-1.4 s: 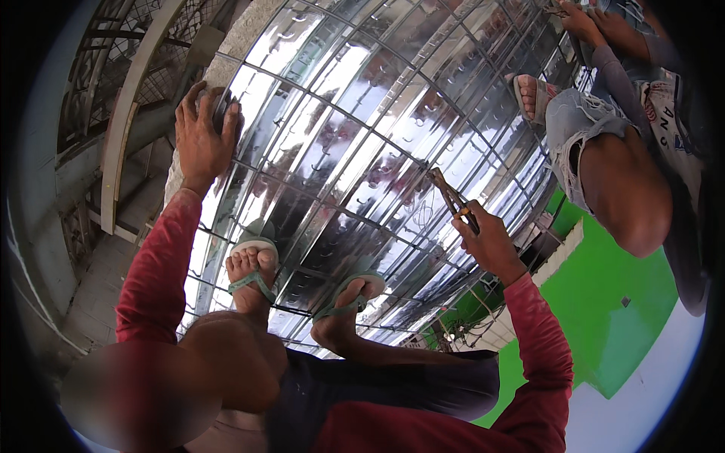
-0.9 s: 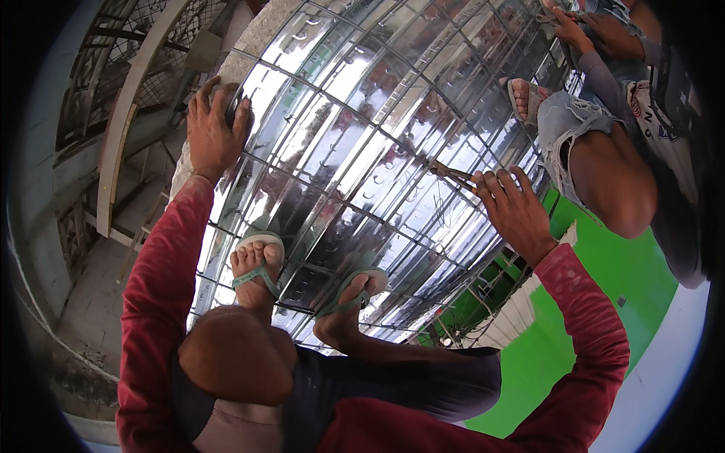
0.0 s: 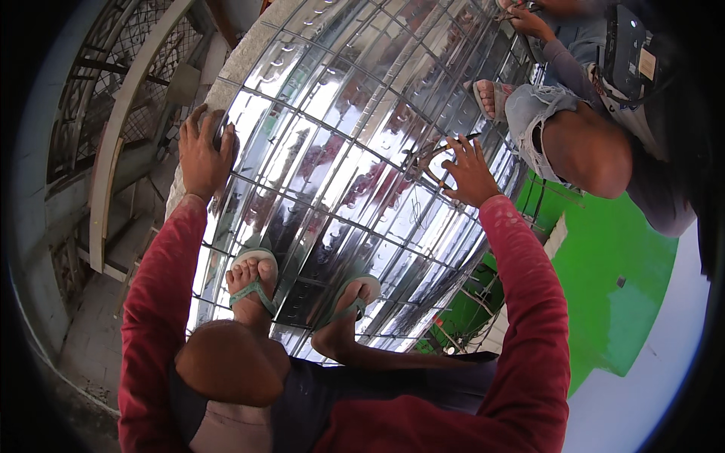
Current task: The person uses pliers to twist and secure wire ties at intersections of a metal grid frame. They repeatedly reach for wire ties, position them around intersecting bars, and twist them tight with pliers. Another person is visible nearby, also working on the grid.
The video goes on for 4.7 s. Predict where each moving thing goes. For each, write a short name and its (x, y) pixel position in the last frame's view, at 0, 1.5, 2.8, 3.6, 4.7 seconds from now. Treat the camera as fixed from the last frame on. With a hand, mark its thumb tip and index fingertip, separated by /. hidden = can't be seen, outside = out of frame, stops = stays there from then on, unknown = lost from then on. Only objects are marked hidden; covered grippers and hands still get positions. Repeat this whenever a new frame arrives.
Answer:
long-handled metal pliers: (434, 159) (438, 180) (439, 198) (428, 213) (336, 242)
left hand: (228, 128)/(221, 112) (229, 128)/(221, 112) (230, 129)/(223, 112) (229, 128)/(222, 110) (379, 183)/(374, 188)
right hand: (447, 187)/(447, 167) (463, 200)/(457, 189) (457, 198)/(459, 222) (446, 216)/(434, 233) (348, 272)/(348, 263)

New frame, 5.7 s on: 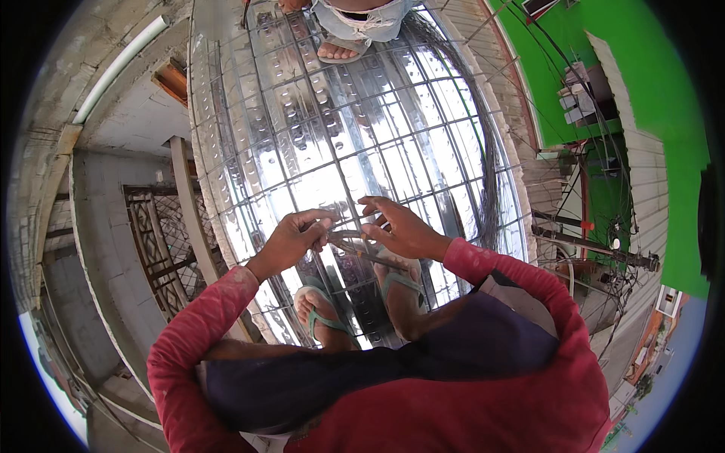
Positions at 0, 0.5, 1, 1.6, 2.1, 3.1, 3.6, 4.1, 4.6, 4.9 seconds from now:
bundle of dark tie wires: (487, 147) (487, 147) (487, 147) (487, 143) (515, 121) (484, 281) stops
thin wire tie: (343, 220) (349, 213) (351, 219) (318, 230) (308, 229) (322, 229) (363, 218) (388, 203) (414, 168) (423, 167)
left hand: (328, 222)/(338, 221) (333, 211)/(347, 223) (329, 226)/(334, 228) (307, 222)/(316, 232) (297, 220)/(307, 229) (317, 221)/(326, 227) (349, 225)/(354, 229) (371, 206)/(373, 201) (415, 172)/(415, 175) (415, 164)/(414, 167)
right hand: (368, 233)/(364, 205) (369, 215)/(367, 207) (386, 215)/(383, 197) (480, 166)/(503, 154) (511, 136)/(521, 131) (510, 309)/(514, 309) (383, 228)/(377, 217) (407, 198)/(407, 194) (424, 163)/(414, 166) (434, 161)/(426, 165)

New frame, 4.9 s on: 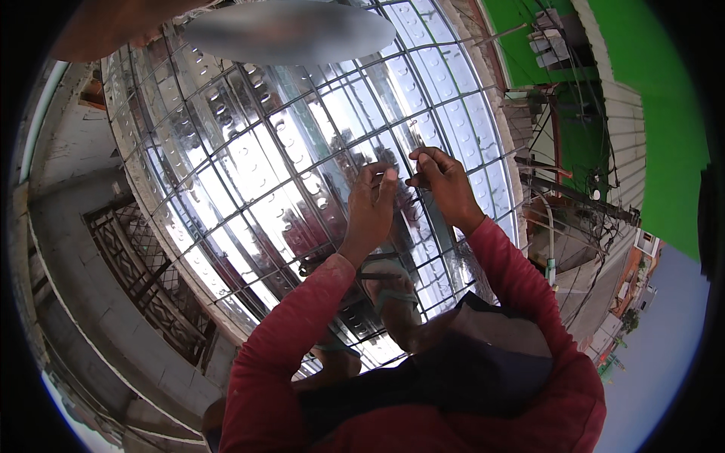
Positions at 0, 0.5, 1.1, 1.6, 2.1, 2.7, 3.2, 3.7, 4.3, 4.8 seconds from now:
thin wire tie: (404, 170) (412, 139) (414, 132) (421, 139) (401, 127) (398, 123) (424, 111) (428, 118) (429, 117) hidden
left hand: (395, 171)/(392, 170) (398, 118)/(390, 111) (398, 127)/(374, 137) (394, 128)/(375, 133) (387, 124)/(369, 124) (389, 126)/(367, 128) (403, 134)/(389, 123) (436, 139)/(430, 136) (435, 130)/(430, 126) (449, 95)/(446, 93)
right hand: (418, 160)/(407, 163) (429, 164)/(421, 162) (431, 144)/(432, 153) (447, 153)/(448, 155) (423, 139)/(421, 140) (394, 122)/(401, 124) (445, 106)/(448, 103) (429, 95)/(427, 89) (437, 109)/(437, 105) (435, 129)/(425, 123)

